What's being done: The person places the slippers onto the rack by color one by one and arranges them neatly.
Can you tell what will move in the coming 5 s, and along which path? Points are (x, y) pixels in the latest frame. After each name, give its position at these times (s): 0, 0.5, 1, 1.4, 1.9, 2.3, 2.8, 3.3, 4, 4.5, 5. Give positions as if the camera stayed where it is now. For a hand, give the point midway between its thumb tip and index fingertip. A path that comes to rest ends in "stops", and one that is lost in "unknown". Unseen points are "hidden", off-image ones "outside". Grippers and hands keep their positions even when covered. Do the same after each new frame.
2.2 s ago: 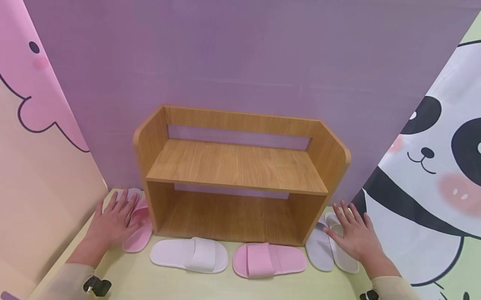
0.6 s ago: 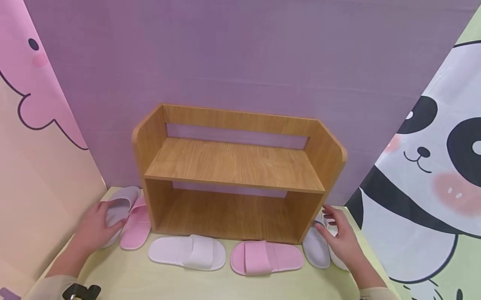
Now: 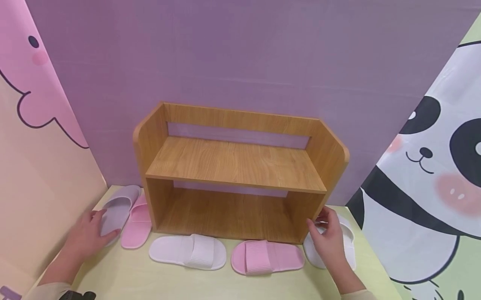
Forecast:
lavender slipper: (116, 211) (116, 211) (116, 211) (117, 211) (117, 210) (115, 202) (114, 191) (113, 179) (111, 160) (113, 151) (113, 141)
left hand: (127, 217) (128, 220) (127, 220) (127, 221) (126, 221) (124, 213) (126, 204) (126, 195) (126, 181) (128, 173) (127, 164)

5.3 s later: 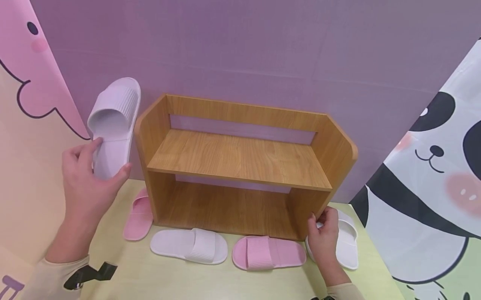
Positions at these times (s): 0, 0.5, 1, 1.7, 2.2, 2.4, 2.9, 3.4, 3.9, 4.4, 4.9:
lavender slipper: (113, 128) (124, 123) (154, 125) (174, 134) (179, 142) (182, 145) (182, 152) (179, 148) (180, 148) (180, 150) (177, 153)
left hand: (129, 153) (138, 151) (164, 153) (182, 157) (186, 161) (189, 163) (189, 166) stops

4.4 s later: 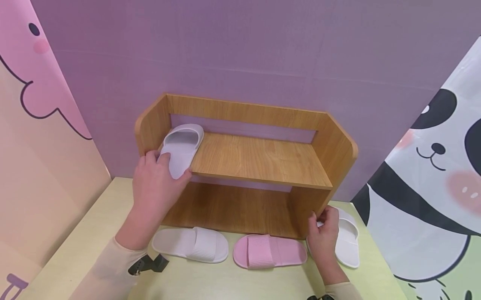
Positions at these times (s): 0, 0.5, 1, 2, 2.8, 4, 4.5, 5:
left hand: (190, 163) (191, 165) (174, 171) (161, 181) (167, 185) stops
right hand: (323, 208) (322, 208) (322, 208) (322, 208) (323, 208) (323, 210) (323, 228) (319, 236)

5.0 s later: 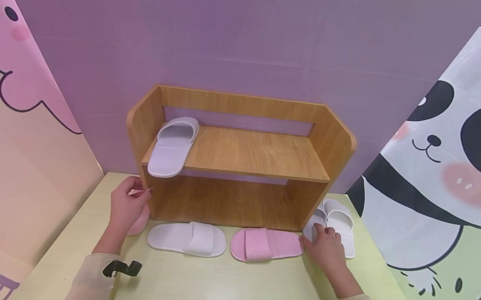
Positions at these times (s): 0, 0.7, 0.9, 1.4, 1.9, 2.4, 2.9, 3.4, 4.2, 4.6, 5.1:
lavender slipper: (315, 228) (315, 228) (315, 228) (315, 228) (317, 224) (327, 210) (348, 190) (378, 167) (356, 157) (320, 155) (285, 153)
right hand: (315, 228) (314, 228) (314, 228) (314, 228) (317, 225) (325, 215) (343, 202) (367, 189) (348, 185) (319, 182) (290, 178)

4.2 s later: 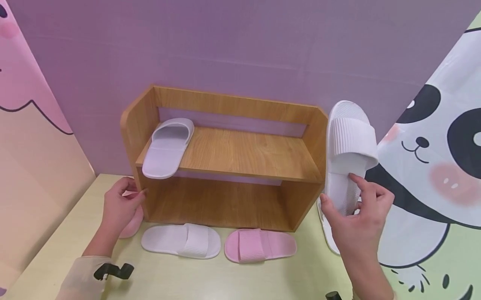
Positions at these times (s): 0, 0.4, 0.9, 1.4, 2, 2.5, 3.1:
lavender slipper: (349, 157) (314, 156) (280, 153) (250, 149) (224, 146) (216, 148) (211, 147)
right hand: (341, 185) (313, 182) (285, 178) (259, 171) (234, 160) (225, 157) (218, 158)

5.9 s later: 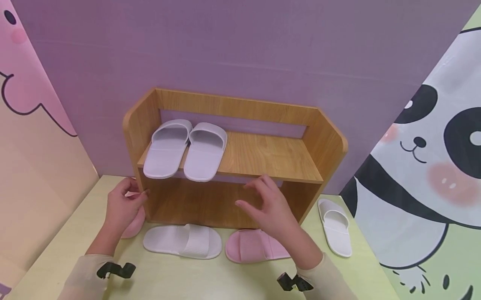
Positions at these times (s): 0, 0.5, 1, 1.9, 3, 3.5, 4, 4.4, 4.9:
pink slipper: (261, 247) (261, 247) (261, 247) (261, 247) (261, 247) (260, 244) (260, 244) (260, 243) (259, 236)
right hand: (250, 195) (263, 208) (273, 220) (279, 239) (279, 245) (282, 245) (282, 247) (283, 247) (284, 243)

